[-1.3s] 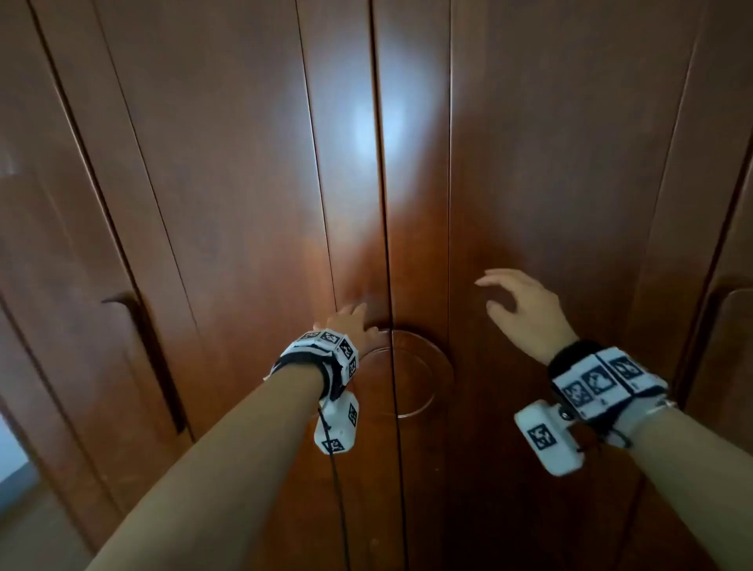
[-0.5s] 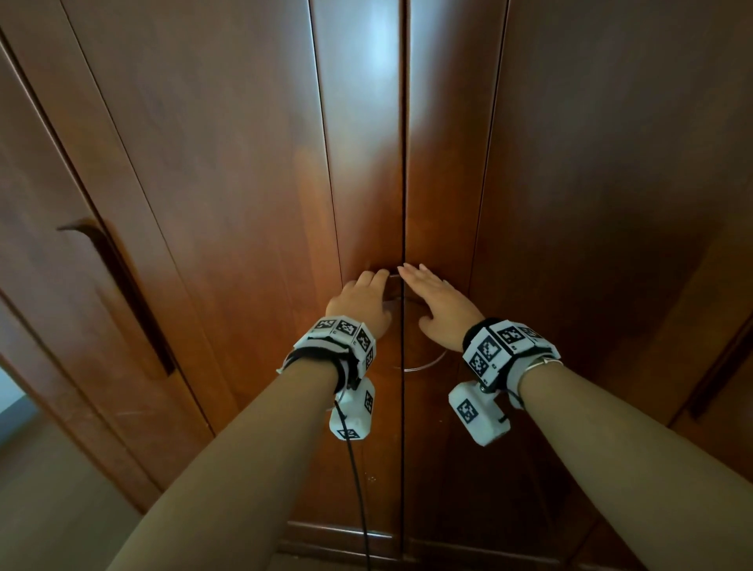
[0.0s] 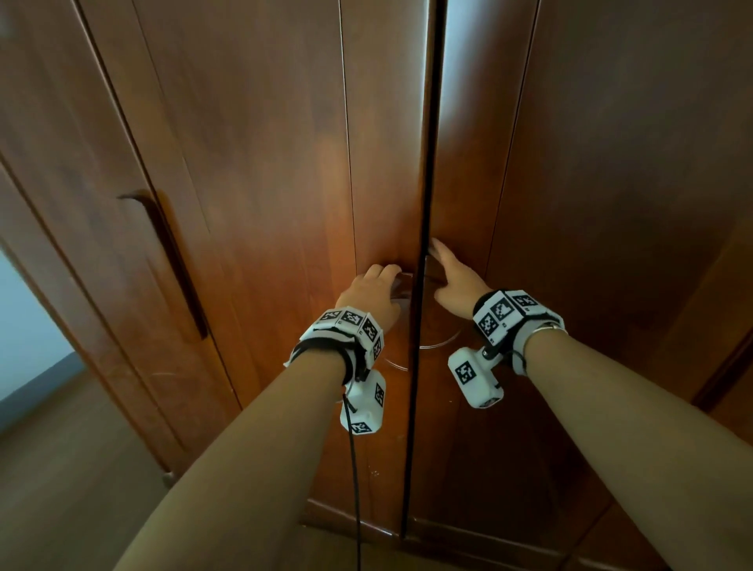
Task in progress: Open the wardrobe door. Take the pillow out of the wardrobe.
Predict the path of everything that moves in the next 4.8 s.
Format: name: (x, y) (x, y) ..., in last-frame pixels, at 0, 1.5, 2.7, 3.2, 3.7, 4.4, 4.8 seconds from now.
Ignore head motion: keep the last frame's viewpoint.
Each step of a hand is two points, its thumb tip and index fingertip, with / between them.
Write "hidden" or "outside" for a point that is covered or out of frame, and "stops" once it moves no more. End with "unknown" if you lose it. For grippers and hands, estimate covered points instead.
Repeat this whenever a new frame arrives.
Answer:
brown wooden wardrobe door: (300, 241) (59, 334) (35, 284) stops
white pillow with a navy stripe: hidden (391, 169) (391, 169) (391, 169) (391, 169) (354, 145) (309, 160)
left hand: (392, 300)/(399, 266) outside (266, 290)/(266, 286) (302, 206)/(304, 209) (345, 191)/(332, 194) (328, 179)/(331, 179) (287, 190)/(300, 196)
right hand: (434, 298)/(428, 239) (155, 442)/(83, 462) (375, 287)/(346, 277) (355, 214)/(349, 201) (381, 200)/(393, 188) (383, 193)/(406, 196) (368, 188)/(368, 209)

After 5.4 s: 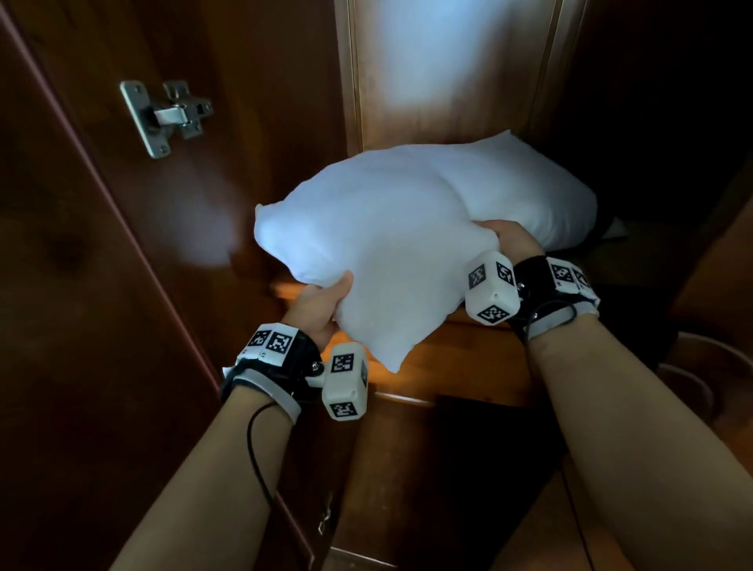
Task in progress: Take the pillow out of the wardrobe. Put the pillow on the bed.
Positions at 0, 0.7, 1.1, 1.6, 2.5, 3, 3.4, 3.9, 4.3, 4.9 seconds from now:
left hand: (352, 278)/(357, 273) outside/(277, 559) outside outside unknown
right hand: (470, 228)/(457, 233) (561, 494)/(546, 424) outside outside unknown

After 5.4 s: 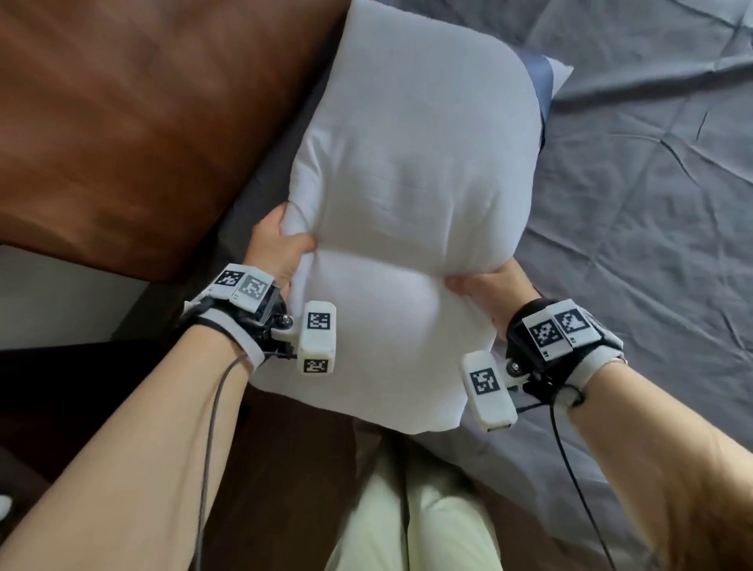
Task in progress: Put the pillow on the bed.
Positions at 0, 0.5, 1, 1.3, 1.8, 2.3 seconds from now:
white pillow with a navy stripe: (406, 218) (425, 107) (394, 136) (387, 135) (398, 136) (400, 147)
left hand: (314, 241)/(317, 214) (285, 115)/(240, 87) (247, 211)/(208, 248) (236, 219)/(220, 244) (252, 229)/(259, 254) (260, 246)/(260, 265)
right hand: (447, 287)/(448, 259) (424, 196)/(441, 184) (411, 232)/(439, 200) (400, 238)/(434, 194) (371, 292)/(370, 288) (380, 310)/(386, 314)

